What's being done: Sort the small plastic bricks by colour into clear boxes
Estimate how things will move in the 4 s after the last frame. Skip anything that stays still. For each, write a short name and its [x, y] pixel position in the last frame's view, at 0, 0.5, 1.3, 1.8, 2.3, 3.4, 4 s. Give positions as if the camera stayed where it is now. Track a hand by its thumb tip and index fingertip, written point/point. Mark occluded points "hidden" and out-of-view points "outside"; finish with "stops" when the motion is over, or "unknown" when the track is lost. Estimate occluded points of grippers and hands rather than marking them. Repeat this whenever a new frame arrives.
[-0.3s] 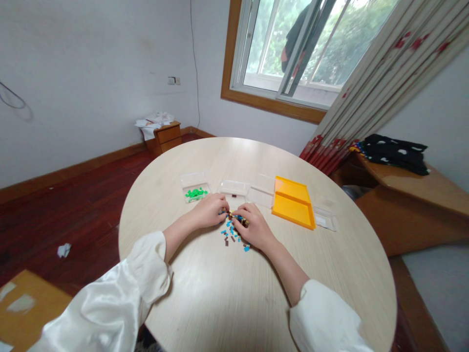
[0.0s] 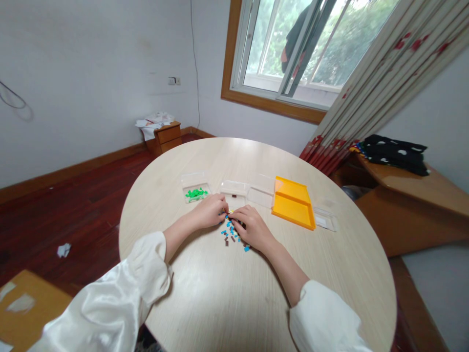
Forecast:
small brown plastic brick: hidden [230, 220] [231, 221] [232, 221] [241, 207] [236, 205] [236, 205]
left hand: [225, 214]/[227, 215] [224, 213]/[227, 216] [224, 198]/[224, 200] [228, 208]/[227, 209] [228, 212]/[228, 214] [228, 204]/[230, 207] [224, 198]/[226, 201]
right hand: [232, 221]/[226, 219] [231, 222]/[227, 223] [233, 222]/[229, 221] [232, 223]/[230, 224] [244, 209]/[239, 210] [239, 219]/[233, 221] [235, 221]/[234, 224]

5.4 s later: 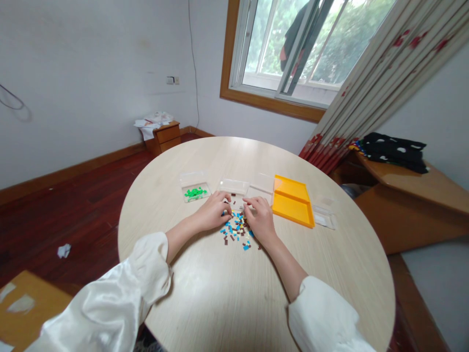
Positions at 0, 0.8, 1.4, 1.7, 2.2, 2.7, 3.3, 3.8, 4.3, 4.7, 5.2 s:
left hand: [231, 217]/[231, 218] [227, 210]/[228, 214] [232, 217]/[231, 219] [231, 217]/[231, 219] [230, 208]/[232, 209] [223, 196]/[225, 198] [224, 198]/[225, 200] [224, 198]/[219, 206] [225, 204]/[221, 210] [223, 217]/[222, 215] [220, 214]/[222, 216]
right hand: [246, 205]/[240, 201] [233, 220]/[232, 219] [235, 217]/[235, 219] [240, 209]/[238, 213] [249, 202]/[243, 198] [249, 213]/[243, 216] [243, 216]/[242, 215] [243, 217]/[240, 216] [244, 216]/[241, 218] [244, 215]/[241, 218] [245, 212]/[243, 216]

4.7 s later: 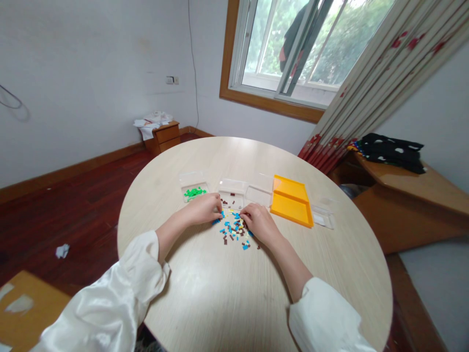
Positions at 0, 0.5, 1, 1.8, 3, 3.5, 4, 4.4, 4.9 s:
small brown plastic brick: [241, 213] [241, 212] [243, 200] [240, 205] stops
left hand: [221, 216]/[220, 215] [218, 213]/[221, 215] [220, 210]/[223, 212] [220, 196]/[223, 195] [223, 217]/[223, 218] [222, 219]/[222, 223] [222, 199]/[224, 202] [221, 198]/[225, 198] [233, 220]/[234, 220]
right hand: [242, 215]/[239, 217] [243, 211]/[241, 216] [246, 200]/[244, 203] [248, 203]/[239, 197] [248, 204]/[239, 198] [247, 207]/[239, 207] [242, 224]/[237, 223] stops

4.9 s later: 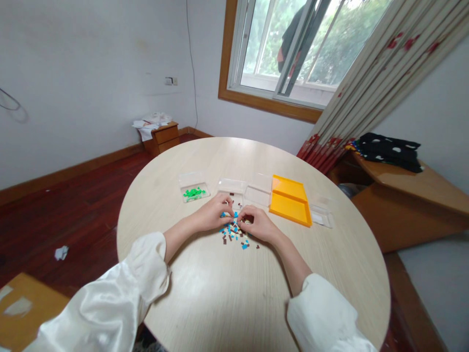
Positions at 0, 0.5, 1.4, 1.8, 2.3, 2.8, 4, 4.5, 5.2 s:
left hand: [233, 219]/[234, 220] [232, 224]/[236, 227] [227, 205]/[230, 207] [222, 200]/[224, 202] [221, 201]/[221, 204] [226, 201]/[221, 207] [229, 229]/[231, 231] [229, 226]/[229, 230] [223, 200]/[226, 202]
right hand: [239, 223]/[237, 224] [242, 220]/[235, 221] [238, 224]/[235, 224] [239, 223]/[239, 224] [241, 210]/[244, 210] [247, 198]/[245, 196] [239, 229]/[233, 229] stops

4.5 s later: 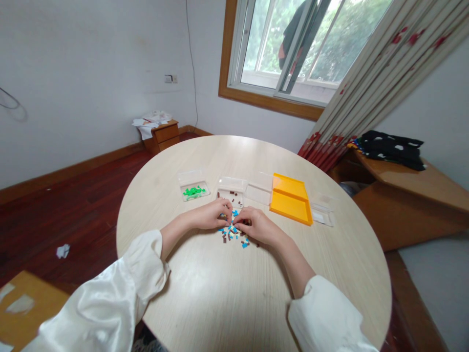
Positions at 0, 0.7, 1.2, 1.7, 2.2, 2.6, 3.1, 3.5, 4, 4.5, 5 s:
left hand: [229, 225]/[229, 228] [223, 199]/[226, 200] [224, 199]/[225, 203] [225, 204]/[226, 207] stops
right hand: [236, 225]/[232, 227] [237, 225]/[234, 227] [243, 206]/[242, 209] [248, 201]/[240, 198] [249, 220]/[244, 222] [248, 221]/[243, 221] [247, 222]/[243, 222] [248, 221]/[244, 222] [248, 221]/[245, 221] [243, 215]/[242, 215] [241, 215]/[240, 215]

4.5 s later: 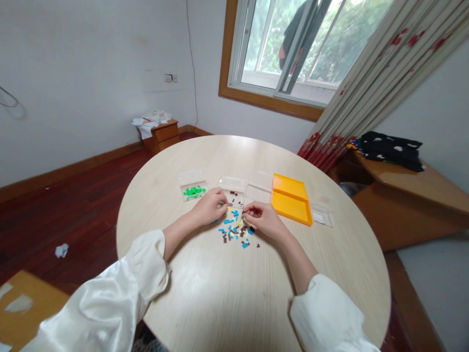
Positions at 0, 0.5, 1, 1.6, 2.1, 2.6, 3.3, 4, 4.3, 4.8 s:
left hand: [226, 205]/[227, 209] [225, 205]/[228, 208] [226, 207]/[234, 209] [230, 211]/[231, 213] [230, 212]/[230, 215] [226, 199]/[228, 201] [226, 200]/[223, 204] [236, 226]/[240, 229] stops
right hand: [245, 215]/[243, 215] [243, 215]/[241, 215] [244, 209]/[243, 212] [246, 203]/[240, 198] [243, 208]/[235, 204] [245, 211]/[235, 209] [249, 228]/[244, 229] [250, 225]/[245, 230] [248, 223]/[245, 229] [245, 201]/[242, 202]

